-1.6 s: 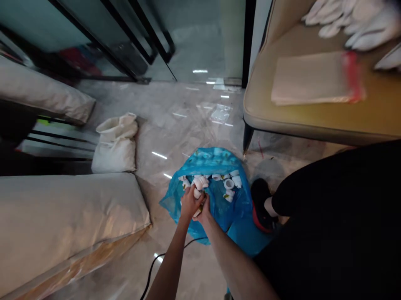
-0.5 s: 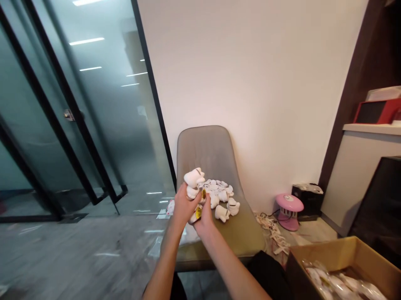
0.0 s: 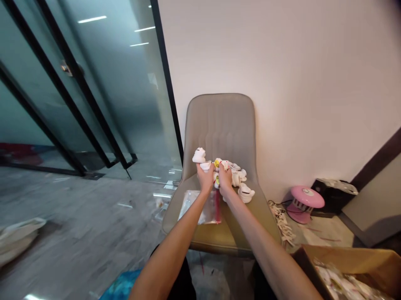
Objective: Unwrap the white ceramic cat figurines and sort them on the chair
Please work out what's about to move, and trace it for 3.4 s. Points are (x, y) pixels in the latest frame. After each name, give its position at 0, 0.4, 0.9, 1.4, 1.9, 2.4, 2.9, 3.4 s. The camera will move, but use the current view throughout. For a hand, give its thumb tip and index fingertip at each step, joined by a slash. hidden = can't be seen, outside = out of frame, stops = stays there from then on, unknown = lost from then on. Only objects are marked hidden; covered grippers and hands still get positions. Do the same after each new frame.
bunch of white ceramic cat figurines: (208, 165) (214, 166) (219, 174) (220, 181) (217, 183) (217, 183) hidden hidden
left hand: (213, 164)/(204, 159) (215, 164)/(210, 161) (217, 168)/(212, 171) (214, 174)/(208, 175) (206, 177)/(205, 178) (190, 180)/(193, 175) (184, 183)/(187, 178) (173, 192)/(176, 188)

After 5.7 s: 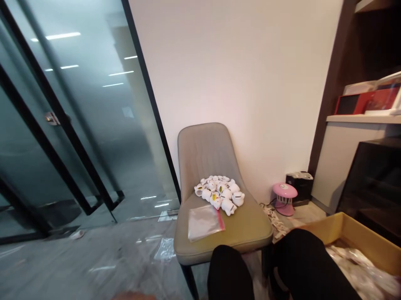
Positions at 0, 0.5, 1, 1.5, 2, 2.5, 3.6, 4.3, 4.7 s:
white ceramic cat figurine: (238, 198) (238, 198) (238, 198) (239, 198) (245, 186) (244, 188) (237, 198) stops

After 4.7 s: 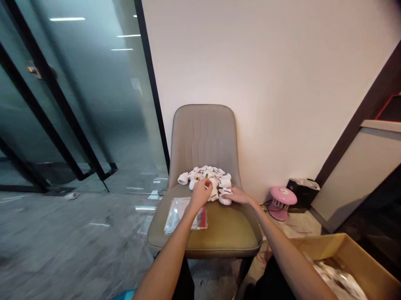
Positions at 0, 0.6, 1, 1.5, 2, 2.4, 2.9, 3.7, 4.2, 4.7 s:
white ceramic cat figurine: (226, 196) (229, 189) (234, 188) (232, 189) (233, 190) (233, 189) (233, 192) (231, 194) stops
left hand: (211, 185)/(213, 185) (210, 185)/(212, 186) (221, 184)/(223, 187) (222, 185)/(220, 192) (224, 189)/(222, 197) (219, 184)/(219, 187) (230, 193)/(229, 194) (228, 194)/(228, 197) (228, 195)/(228, 196) (227, 195)/(226, 199)
right hand: (222, 197)/(221, 195) (230, 188)/(229, 190) (240, 183)/(233, 183) (236, 184)/(230, 184) (236, 185)/(230, 187) (237, 181)/(232, 185) (234, 183)/(229, 186) (232, 188)/(227, 186) (230, 193)/(225, 189) (230, 194)/(226, 190)

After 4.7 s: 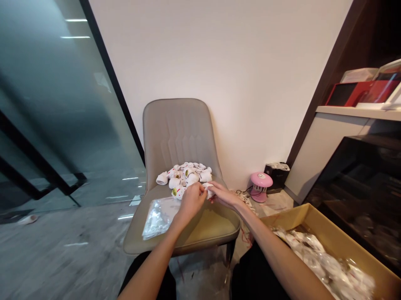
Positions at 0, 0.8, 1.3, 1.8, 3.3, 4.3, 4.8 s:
white ceramic cat figurine: (208, 191) (210, 192) (205, 189) (200, 189) (214, 186) (225, 178) (227, 181)
left hand: (205, 190)/(204, 194) (206, 190)/(206, 194) (201, 188)/(201, 192) (196, 181)/(197, 180) (209, 172)/(218, 180) (219, 178)/(222, 176) (227, 184)/(229, 181)
right hand: (207, 188)/(203, 185) (208, 188)/(206, 190) (203, 190)/(200, 187) (198, 196)/(200, 194) (221, 175)/(211, 177) (228, 173)/(224, 174) (228, 174)/(225, 179)

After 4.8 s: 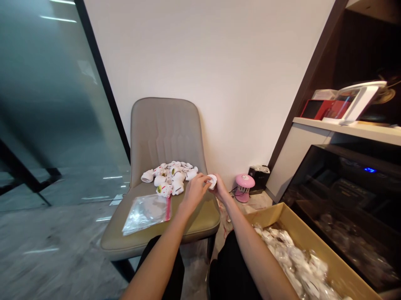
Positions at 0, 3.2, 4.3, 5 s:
white ceramic cat figurine: (211, 181) (197, 191) hidden (190, 190)
white ceramic cat figurine: hidden (166, 192) (161, 183) (195, 184)
left hand: (210, 183)/(212, 180) (158, 186)/(160, 185) (161, 189)/(160, 188) (164, 195)/(166, 197)
right hand: (213, 174)/(209, 178) (195, 190)/(195, 184) (180, 182)/(179, 183) (201, 179)/(195, 180)

